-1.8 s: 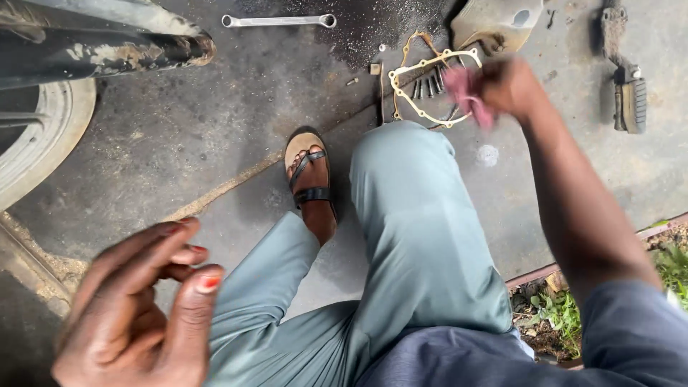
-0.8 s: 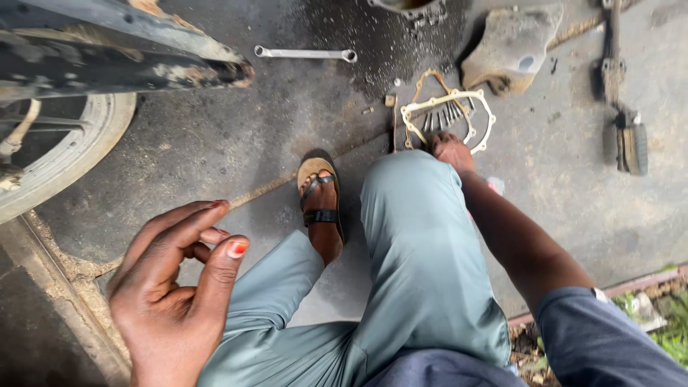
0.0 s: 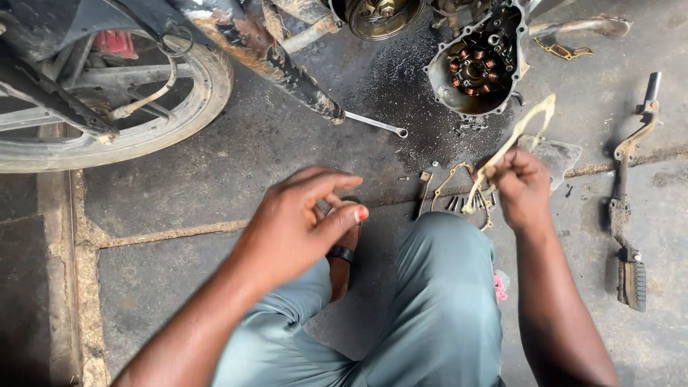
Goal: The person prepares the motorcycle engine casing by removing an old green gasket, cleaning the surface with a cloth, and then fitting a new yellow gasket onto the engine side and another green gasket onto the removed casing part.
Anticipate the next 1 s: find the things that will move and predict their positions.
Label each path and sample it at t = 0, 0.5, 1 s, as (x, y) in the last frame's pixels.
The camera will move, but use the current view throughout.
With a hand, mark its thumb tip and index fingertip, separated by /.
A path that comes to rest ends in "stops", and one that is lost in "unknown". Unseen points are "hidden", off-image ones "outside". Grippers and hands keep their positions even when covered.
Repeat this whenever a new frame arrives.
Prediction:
green gasket with cream reverse side: (511, 153) (421, 76) (412, 117)
left hand: (356, 214)/(354, 185) (299, 79)/(298, 77) (318, 133)/(319, 121)
right hand: (491, 171)/(492, 168) (456, 93)/(449, 93) (441, 135)/(443, 128)

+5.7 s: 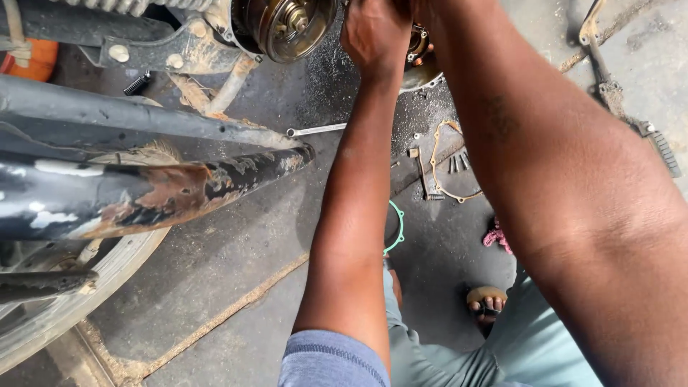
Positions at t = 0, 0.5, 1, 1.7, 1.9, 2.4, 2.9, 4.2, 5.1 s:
left hand: outside/(386, 3) (370, 40)/(362, 31) (358, 94)/(352, 90) (353, 105)/(348, 101) (351, 105)/(346, 104) (349, 104)/(343, 100) (343, 105)/(336, 109) (343, 214)/(325, 207) outside

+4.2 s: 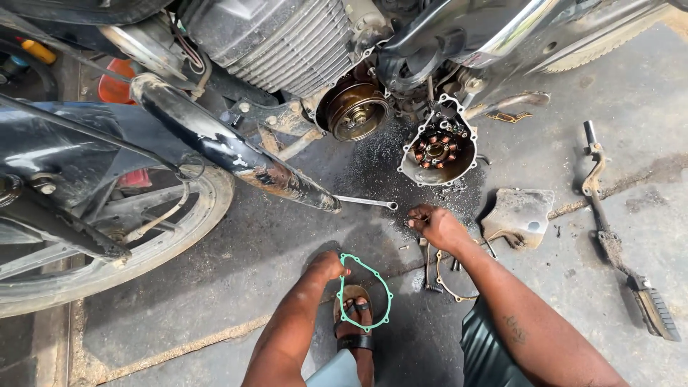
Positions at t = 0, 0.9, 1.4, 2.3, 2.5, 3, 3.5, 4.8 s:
left hand: (349, 273)/(334, 263) (429, 88)/(420, 72) outside/(374, 3) outside outside outside outside (310, 81)/(306, 81)
right hand: (411, 223)/(413, 217) outside outside outside outside outside outside outside

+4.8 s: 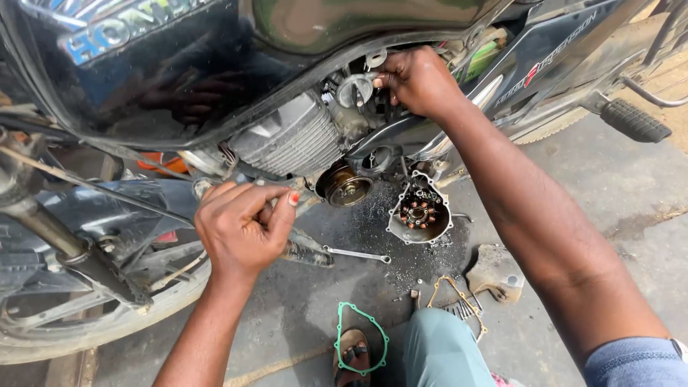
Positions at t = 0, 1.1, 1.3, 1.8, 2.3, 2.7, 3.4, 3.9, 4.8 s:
black motorcycle side panel: (489, 102) (489, 102) (489, 102) (489, 102) (489, 102) (489, 102) (489, 102) (489, 102) (426, 98)
left hand: (288, 188)/(286, 187) (256, 193)/(250, 184) (258, 194)/(250, 186) (257, 198)/(250, 195) (252, 189)/(245, 194) (249, 191)/(246, 195) (256, 180)/(256, 186) (306, 192)/(280, 170) (347, 103)/(339, 84)
right hand: (376, 77)/(379, 73) (383, 85)/(379, 72) (378, 75)/(378, 75) (371, 85)/(369, 81) (354, 84)/(366, 91) (360, 88)/(357, 72) (482, 210)/(490, 208) (495, 292)/(508, 278) (453, 252)/(458, 241)

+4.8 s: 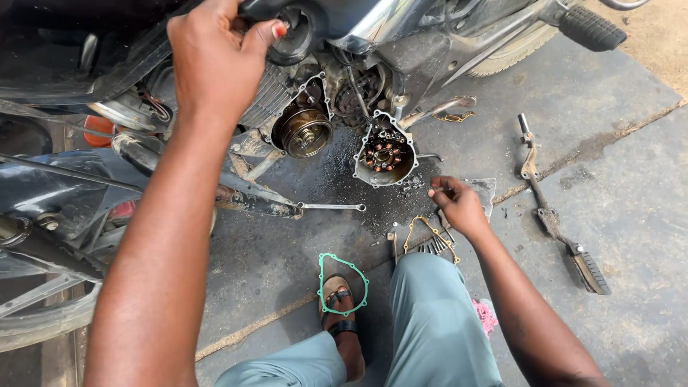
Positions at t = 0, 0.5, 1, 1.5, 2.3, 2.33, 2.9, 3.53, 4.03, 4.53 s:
black motorcycle side panel: (376, 16) (364, 19) outside outside outside outside (409, 16) outside outside outside
left hand: (280, 27)/(267, 4) (278, 20)/(246, 38) outside/(246, 38) outside/(240, 39) outside/(268, 15) outside/(265, 17) (293, 13)/(258, 55) (244, 97)/(218, 105) (235, 129)/(219, 146) (199, 101)/(178, 126)
right hand: (431, 195)/(436, 184) (405, 175)/(406, 167) outside outside/(374, 6) outside outside outside (432, 69)/(431, 100) outside/(405, 32) (435, 52)/(424, 78)

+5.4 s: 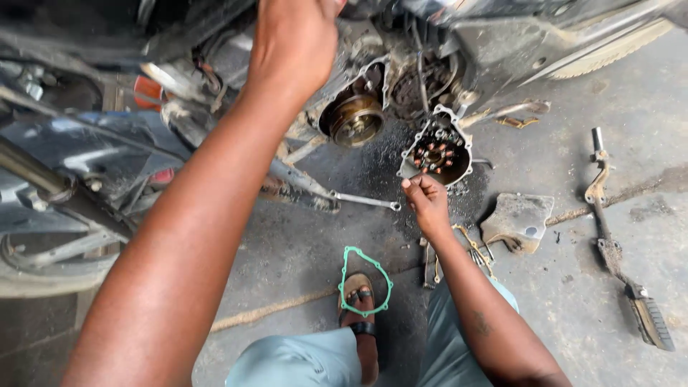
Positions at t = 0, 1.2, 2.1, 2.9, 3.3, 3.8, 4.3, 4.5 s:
black motorcycle side panel: (441, 6) outside outside outside (491, 12) outside outside outside
left hand: outside outside/(310, 19) outside/(315, 22) (369, 51)/(338, 36) (367, 57)/(329, 48) (359, 24)/outside (360, 9)/outside (362, 14)/outside

